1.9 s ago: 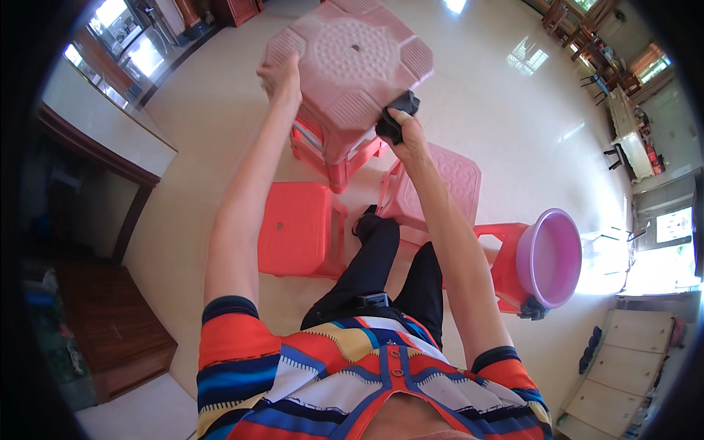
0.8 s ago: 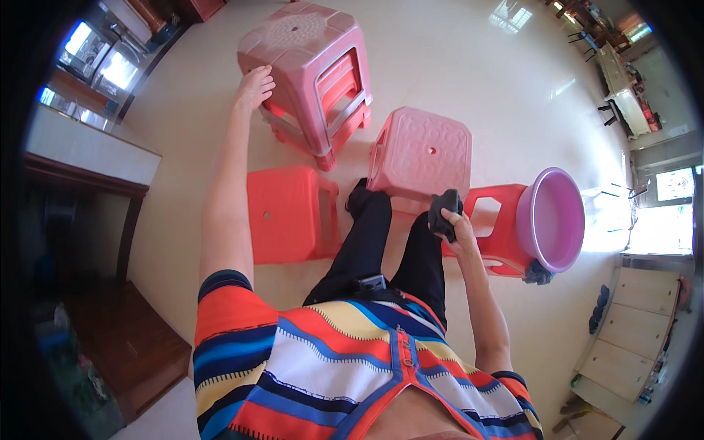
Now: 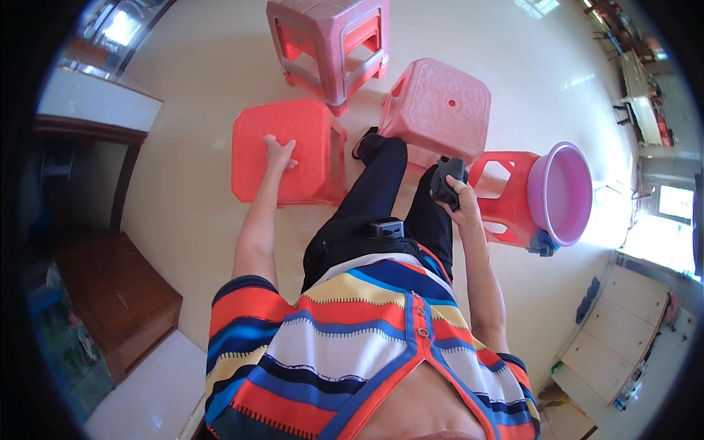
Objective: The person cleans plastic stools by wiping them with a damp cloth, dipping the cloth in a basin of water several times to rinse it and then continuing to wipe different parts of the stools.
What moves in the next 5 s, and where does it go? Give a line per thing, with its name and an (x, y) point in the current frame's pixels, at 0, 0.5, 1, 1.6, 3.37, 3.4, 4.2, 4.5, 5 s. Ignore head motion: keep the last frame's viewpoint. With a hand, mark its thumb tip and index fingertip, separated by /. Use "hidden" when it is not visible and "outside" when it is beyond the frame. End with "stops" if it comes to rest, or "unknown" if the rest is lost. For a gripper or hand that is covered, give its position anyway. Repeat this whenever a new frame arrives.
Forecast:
red plastic stool: (288, 153) (288, 156) (234, 151) (605, 131) (486, 73) (485, 73) (543, 92) (547, 98) (571, 109)
dark gray cloth: (447, 183) (448, 190) (381, 168) hidden (464, 173) (466, 172) (524, 175) (551, 187) (533, 192)
left hand: (292, 142)/(274, 137) (269, 142)/(256, 142) (162, 126)/(151, 122) (503, 47)/(519, 39) (448, 160)/(460, 152) (446, 160)/(458, 152) (502, 117)/(501, 112) (517, 100)/(504, 87) (512, 101)/(491, 101)
right hand: (449, 176)/(447, 170) (448, 185)/(448, 179) (379, 157)/(370, 163) (495, 177)/(479, 84) (466, 174)/(465, 168) (467, 174)/(467, 168) (523, 175)/(527, 167) (555, 178)/(563, 179) (530, 200)/(531, 199)

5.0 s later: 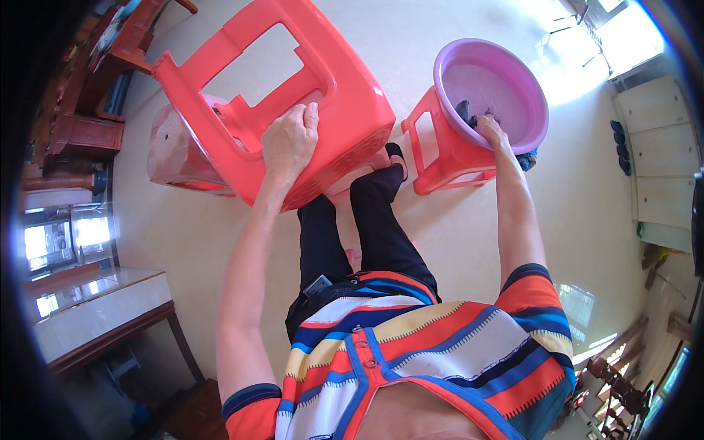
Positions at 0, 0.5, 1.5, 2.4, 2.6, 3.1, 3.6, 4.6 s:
right hand: (473, 126)/(475, 122) (473, 106)/(477, 102) (475, 120)/(473, 111) (467, 103)/(472, 104) (470, 119)/(486, 98) (474, 109)/(483, 105) (461, 121)/(464, 116) (456, 111)/(466, 116)

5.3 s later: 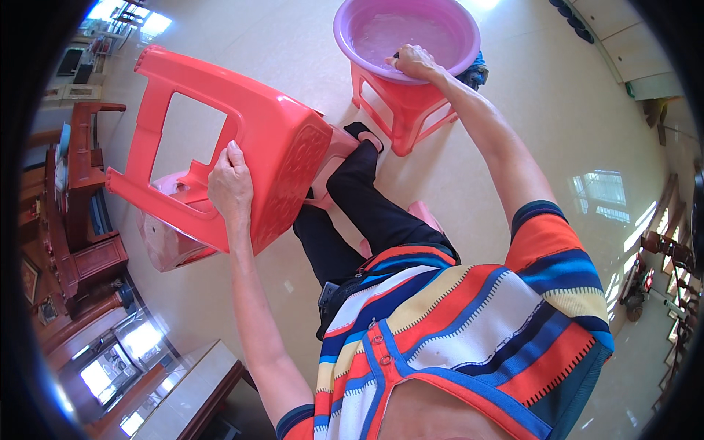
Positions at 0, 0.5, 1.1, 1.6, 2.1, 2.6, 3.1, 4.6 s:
red plastic stool: (220, 151) (222, 149) (210, 157) (209, 154) (207, 160) (204, 160) (208, 180) (204, 173)
dark gray cloth: (397, 56) (398, 56) (418, 47) (423, 59) (409, 57) (422, 51) (277, 97) (217, 97)
right hand: (386, 60)/(397, 60) (387, 60)/(397, 57) (413, 48)/(419, 30) (412, 55)/(412, 50) (401, 60)/(403, 56) (416, 31)/(420, 34) (274, 96)/(264, 59) (214, 109)/(212, 78)

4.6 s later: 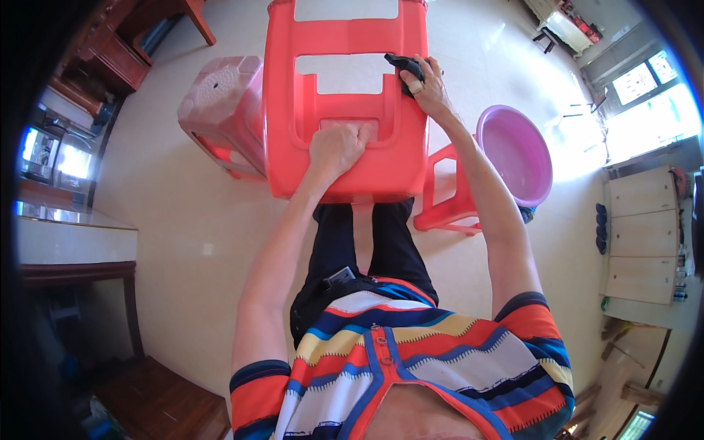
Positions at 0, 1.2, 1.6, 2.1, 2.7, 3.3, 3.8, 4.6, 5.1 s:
dark gray cloth: (407, 73) (447, 132) (410, 142) (396, 153) (396, 158) (387, 154) (420, 146) (419, 159) (409, 147)
left hand: (368, 126)/(352, 140) (386, 129)/(382, 116) (388, 134)/(385, 126) (374, 134)/(366, 112) (397, 157)/(392, 146) (385, 130)/(386, 136) (371, 140)/(359, 142) (390, 142)/(387, 126) (406, 159)/(414, 102)
right hand: (401, 76)/(415, 59) (470, 124)/(440, 120) (447, 140)/(410, 139) (419, 139)/(417, 128) (416, 143)/(408, 144) (408, 152)/(411, 137) (470, 116)/(461, 122) (447, 118)/(447, 124) (409, 138)/(425, 110)

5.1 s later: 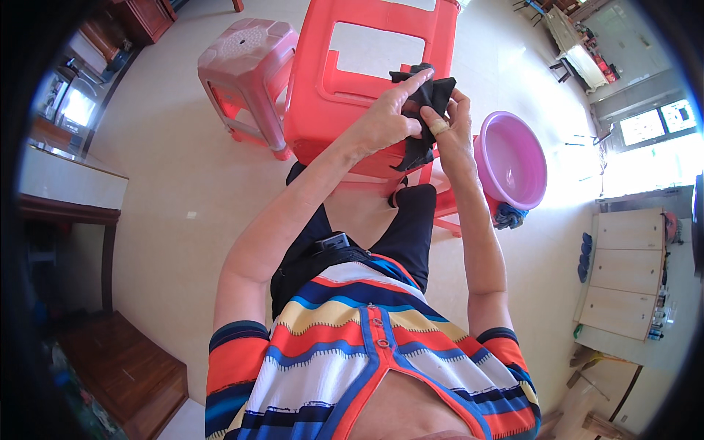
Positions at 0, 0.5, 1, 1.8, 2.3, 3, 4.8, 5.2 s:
red plastic stool: (371, 77) (371, 77) (371, 80) (374, 76) (372, 72) (376, 81) (372, 77) (401, 81)
dark gray cloth: (424, 115) (407, 112) (374, 132) (304, 110) (308, 40) (292, 88) (469, 94) (396, 88)
left hand: (420, 123)/(436, 76) (311, 73)/(298, 51) (304, 87)/(291, 75) (294, 107)/(298, 96) (301, 108)/(303, 96) (289, 114)/(300, 109) (279, 103)/(298, 99) (328, 99)/(335, 97)
right hand: (426, 107)/(443, 89) (435, 98)/(424, 79) (382, 130)/(390, 97) (307, 98)/(297, 84) (304, 35)/(308, 20) (290, 108)/(289, 86) (463, 81)/(450, 87) (398, 83)/(413, 93)

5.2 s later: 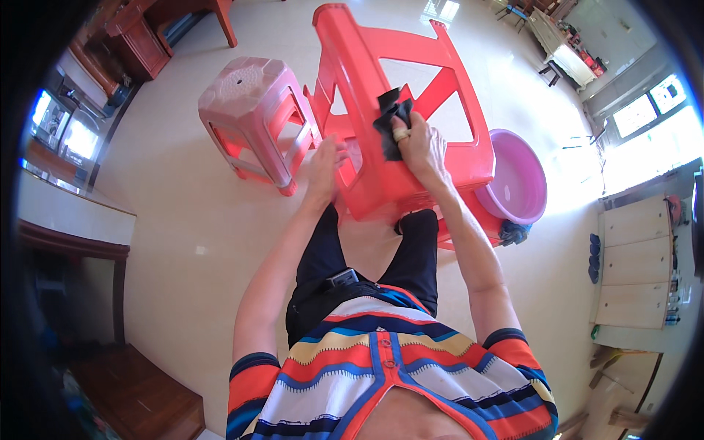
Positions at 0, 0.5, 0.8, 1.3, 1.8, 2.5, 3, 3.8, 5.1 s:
dark gray cloth: (392, 123) (352, 167) (334, 123) (320, 91) (399, 60) (325, 127) (448, 179) (437, 183) (452, 101)
left hand: (327, 139)/(334, 136) (340, 151)/(343, 141) (338, 155)/(333, 142) (331, 153)/(329, 142) (338, 149)/(334, 140) (333, 145)/(331, 133) (328, 137)/(327, 125) (307, 118)/(310, 120) (395, 178)/(374, 175)
right hand: (393, 119)/(409, 126) (364, 160)/(370, 135) (338, 120)/(332, 103) (320, 84)/(313, 73) (396, 54)/(407, 41) (336, 145)/(331, 132) (451, 188)/(454, 166) (444, 190)/(447, 172) (454, 103)/(461, 87)

